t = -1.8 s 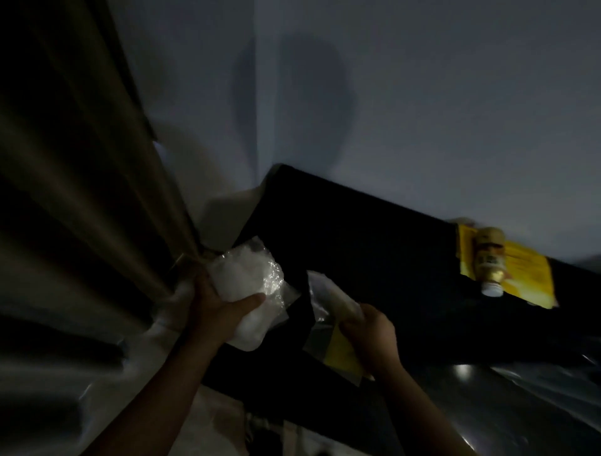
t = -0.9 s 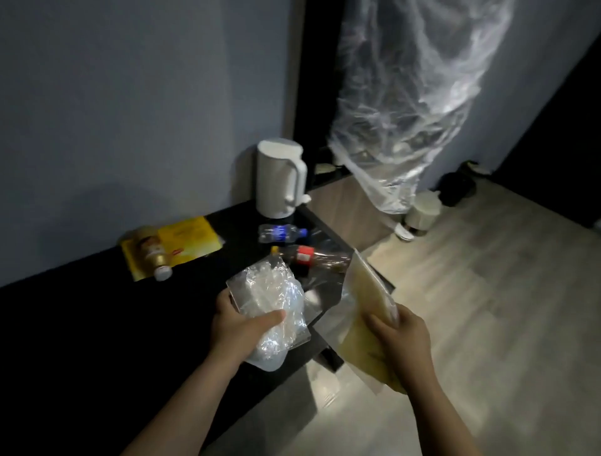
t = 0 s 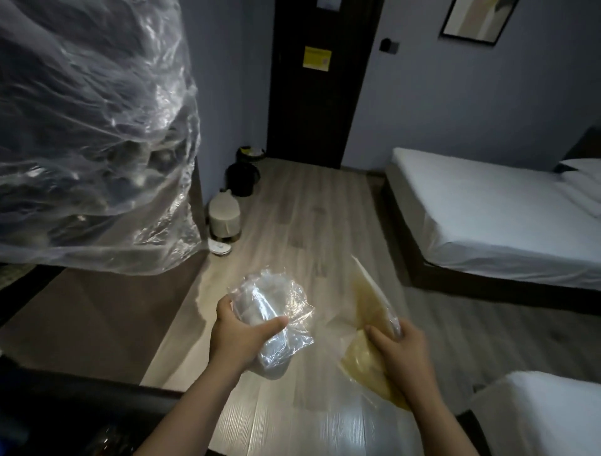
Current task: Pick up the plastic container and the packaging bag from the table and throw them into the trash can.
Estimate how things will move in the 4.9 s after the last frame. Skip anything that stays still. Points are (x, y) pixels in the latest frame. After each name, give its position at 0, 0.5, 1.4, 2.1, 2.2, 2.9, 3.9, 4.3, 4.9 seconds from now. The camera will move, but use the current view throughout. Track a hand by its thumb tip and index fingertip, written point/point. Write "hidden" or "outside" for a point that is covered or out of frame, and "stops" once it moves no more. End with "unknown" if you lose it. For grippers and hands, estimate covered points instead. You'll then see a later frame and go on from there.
clear plastic container in crinkled wrap: (270, 320) (326, 217) (302, 139) (298, 117) (297, 116) (285, 99) (267, 90) (259, 93) (257, 112)
translucent pale yellow zip bag: (368, 331) (387, 228) (336, 144) (324, 118) (321, 116) (306, 99) (288, 86) (278, 89) (271, 106)
left hand: (286, 318)/(239, 293) (339, 216)/(302, 206) (307, 136)/(285, 134) (303, 116)/(290, 114) (301, 115)/(289, 113) (289, 95)/(276, 97) (271, 87)/(260, 90) (263, 89)/(252, 95) (259, 110)/(248, 112)
right hand: (365, 330)/(371, 334) (392, 229)/(391, 231) (340, 144)/(341, 145) (328, 117)/(330, 120) (325, 116)/(326, 117) (309, 99)/(309, 100) (289, 85)/(289, 85) (281, 88)/(281, 87) (273, 104)/(273, 105)

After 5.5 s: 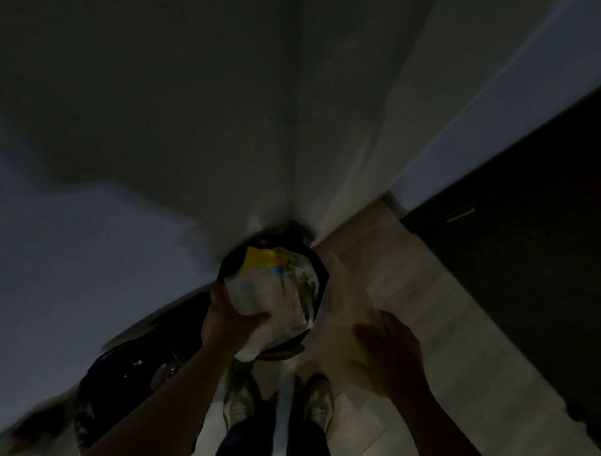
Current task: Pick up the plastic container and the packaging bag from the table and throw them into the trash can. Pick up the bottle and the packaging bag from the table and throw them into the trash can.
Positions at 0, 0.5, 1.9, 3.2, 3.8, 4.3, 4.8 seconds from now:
translucent pale yellow zip bag: (341, 324) (325, 321) (264, 304) hidden hidden hidden hidden
left hand: (272, 310)/(218, 281) (277, 312)/(232, 282) (229, 328)/(211, 293) unknown
right hand: (358, 322)/(363, 311) (332, 319)/(338, 311) (282, 306)/(299, 295) unknown

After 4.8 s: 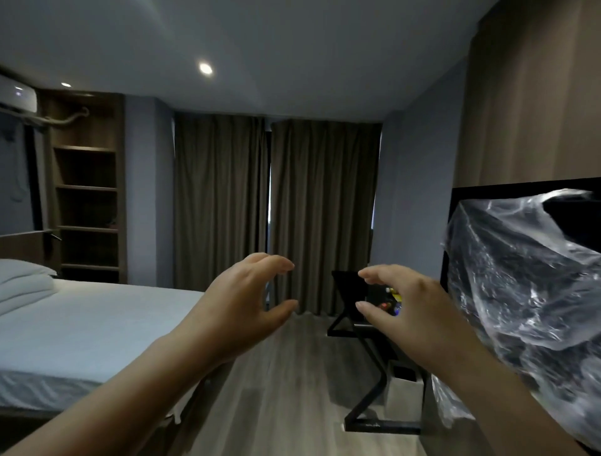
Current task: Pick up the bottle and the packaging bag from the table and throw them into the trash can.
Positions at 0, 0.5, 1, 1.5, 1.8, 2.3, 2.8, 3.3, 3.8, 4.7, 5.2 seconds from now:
left hand: (300, 303)/(301, 260) (250, 259)/(255, 238) (279, 253)/(283, 239) (306, 251)/(309, 241) (309, 248)/(312, 240) (314, 251)/(318, 246) (333, 249)/(337, 245) (351, 254)/(355, 250) (361, 255)/(365, 253) (390, 279)/(392, 279) (397, 292)/(402, 287)
right hand: (356, 307)/(354, 274) (291, 270)/(293, 254) (308, 261)/(311, 249) (330, 258)/(332, 250) (331, 256)/(334, 251) (333, 259)/(337, 254) (352, 257)/(356, 253) (368, 262)/(373, 259) (372, 263)/(379, 262) (397, 291)/(407, 297) (400, 300)/(412, 299)

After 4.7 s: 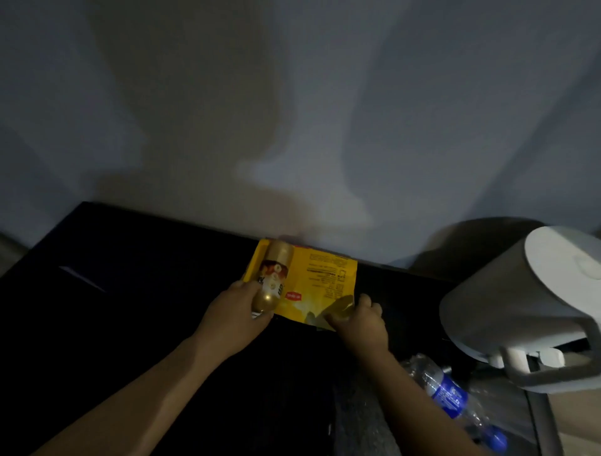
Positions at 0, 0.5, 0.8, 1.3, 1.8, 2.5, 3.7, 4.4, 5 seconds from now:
gold drink bottle with white cap: (271, 277) (274, 282) (254, 284) (240, 290) outside hidden hidden hidden hidden
bright yellow snack bag: (304, 283) (305, 282) (315, 271) (389, 326) hidden hidden hidden hidden hidden
left hand: (275, 310)/(270, 291) (287, 294)/(264, 254) (266, 296)/(245, 252) (256, 314)/(245, 255) outside/(495, 437) unknown
right hand: (325, 314)/(360, 298) (321, 308)/(341, 276) (337, 297)/(349, 257) (408, 373)/(459, 313) unknown

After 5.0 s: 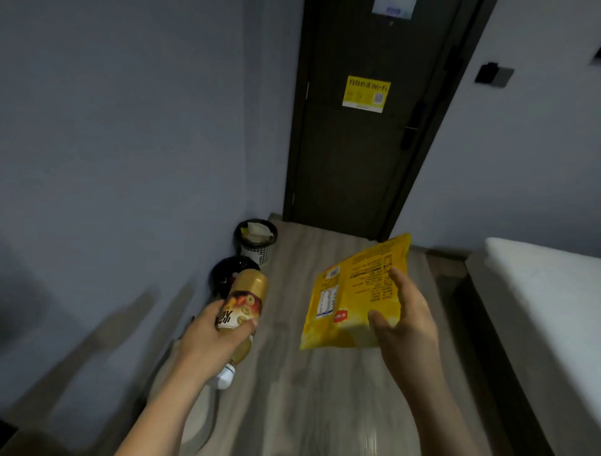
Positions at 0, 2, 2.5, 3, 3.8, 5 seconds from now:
gold drink bottle with white cap: (238, 319) (241, 210) (239, 243) (238, 269) (241, 275) (241, 275)
bright yellow snack bag: (357, 297) hidden hidden (254, 226) (255, 239) (249, 199)
left hand: (254, 320)/(238, 308) (246, 204)/(241, 207) unknown

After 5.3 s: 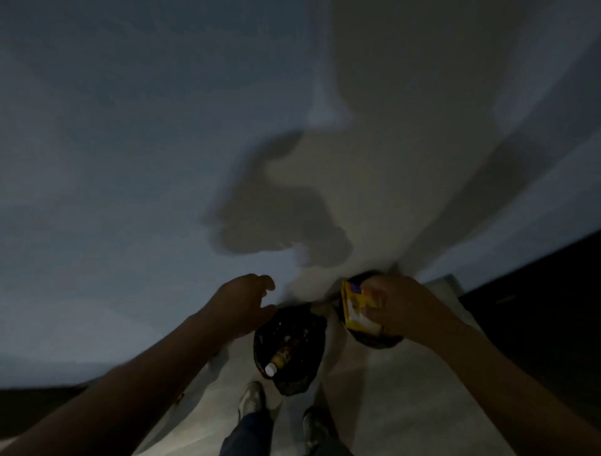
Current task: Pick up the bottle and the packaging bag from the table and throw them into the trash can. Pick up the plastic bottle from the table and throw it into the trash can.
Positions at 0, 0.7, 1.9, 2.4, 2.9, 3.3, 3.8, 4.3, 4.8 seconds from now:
left hand: (278, 303)/(275, 281) outside unknown
right hand: (360, 309)/(360, 282) outside unknown

